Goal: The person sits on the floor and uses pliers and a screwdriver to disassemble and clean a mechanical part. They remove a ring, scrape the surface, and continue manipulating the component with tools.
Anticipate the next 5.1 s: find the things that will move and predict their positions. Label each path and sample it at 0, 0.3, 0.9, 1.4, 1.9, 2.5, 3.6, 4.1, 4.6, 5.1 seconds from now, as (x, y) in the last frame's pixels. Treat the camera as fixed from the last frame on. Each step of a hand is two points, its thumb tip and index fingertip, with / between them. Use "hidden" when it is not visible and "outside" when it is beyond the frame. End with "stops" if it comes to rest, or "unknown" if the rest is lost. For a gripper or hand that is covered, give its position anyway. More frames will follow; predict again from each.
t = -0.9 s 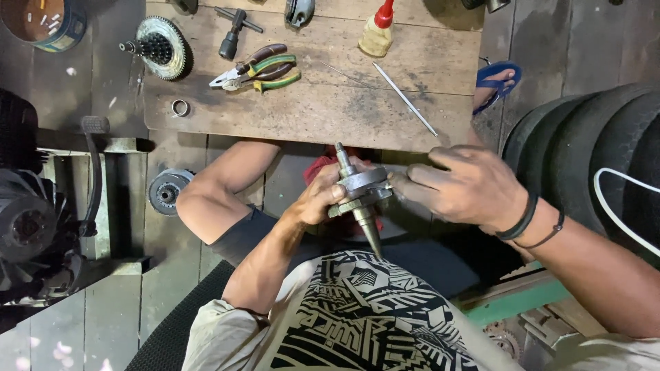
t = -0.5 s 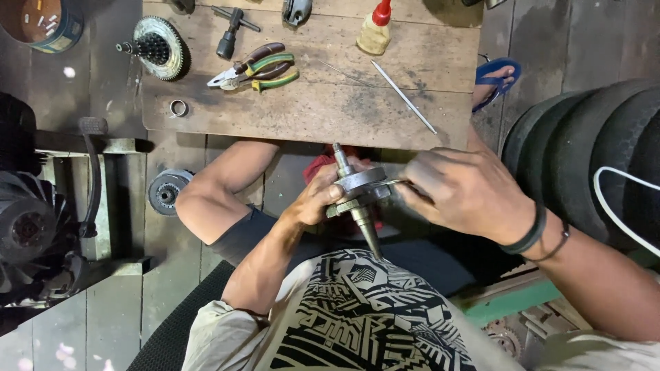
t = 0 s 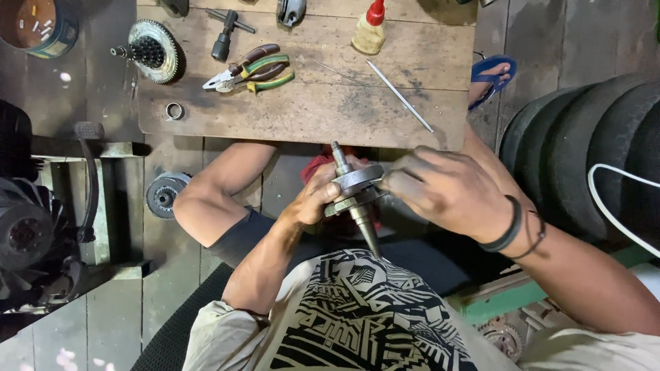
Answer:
metal crankshaft: (355, 191) (354, 189) (355, 188) (358, 185) (367, 180) (366, 180) (358, 174) (351, 175) (352, 177) (347, 174)
small cleaning brush: (384, 179) (390, 174) (396, 172) (407, 164) (408, 170) (414, 160) (419, 143) (433, 155) (420, 160) (411, 167)
left hand: (336, 187)/(370, 175) (332, 184)/(363, 172) (336, 184)/(367, 173) (340, 181)/(368, 173) (348, 174)/(373, 169) (346, 175)/(370, 171) (342, 169)/(366, 170) (345, 170)/(347, 152) (358, 191)/(351, 149) (355, 190)/(340, 146)
right hand: (389, 180)/(398, 185) (400, 175)/(404, 175) (406, 181)/(405, 175) (432, 164)/(417, 159) (422, 175)/(414, 173) (432, 159)/(426, 155) (451, 142)/(441, 142) (449, 160)/(440, 150) (426, 162)/(426, 162) (416, 172)/(426, 179)

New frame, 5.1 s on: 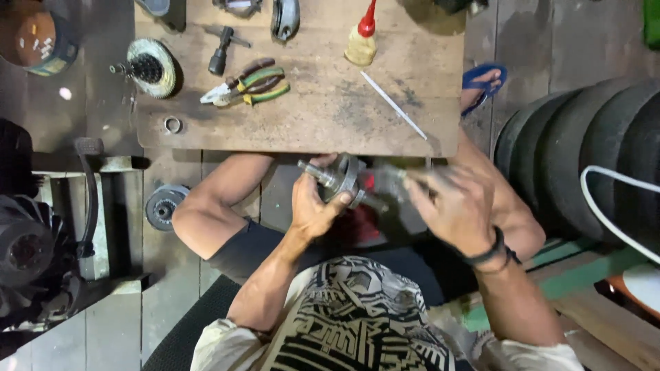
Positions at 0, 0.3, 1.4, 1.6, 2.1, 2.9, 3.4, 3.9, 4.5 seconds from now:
metal crankshaft: (342, 182) (346, 184) (344, 180) (341, 179) (330, 178) (329, 175) (326, 186) (319, 220) (283, 281)
small cleaning brush: (404, 174) (392, 185) (388, 185) (386, 179) (380, 169) (376, 157) (376, 178) (369, 220) (568, 128)
left hand: (351, 198)/(335, 155) (355, 201)/(339, 158) (352, 197)/(335, 156) (349, 193)/(332, 154) (339, 193)/(322, 153) (336, 190)/(319, 150) (323, 194)/(320, 159) (317, 235)/(319, 187) (231, 293)/(304, 237)
right hand: (409, 179)/(420, 185) (399, 182)/(407, 189) (387, 188)/(403, 200) (392, 185)/(407, 200) (391, 173)/(403, 181) (380, 167)/(394, 176) (388, 184)/(397, 187) (375, 225)/(394, 231) (574, 152)/(585, 128)

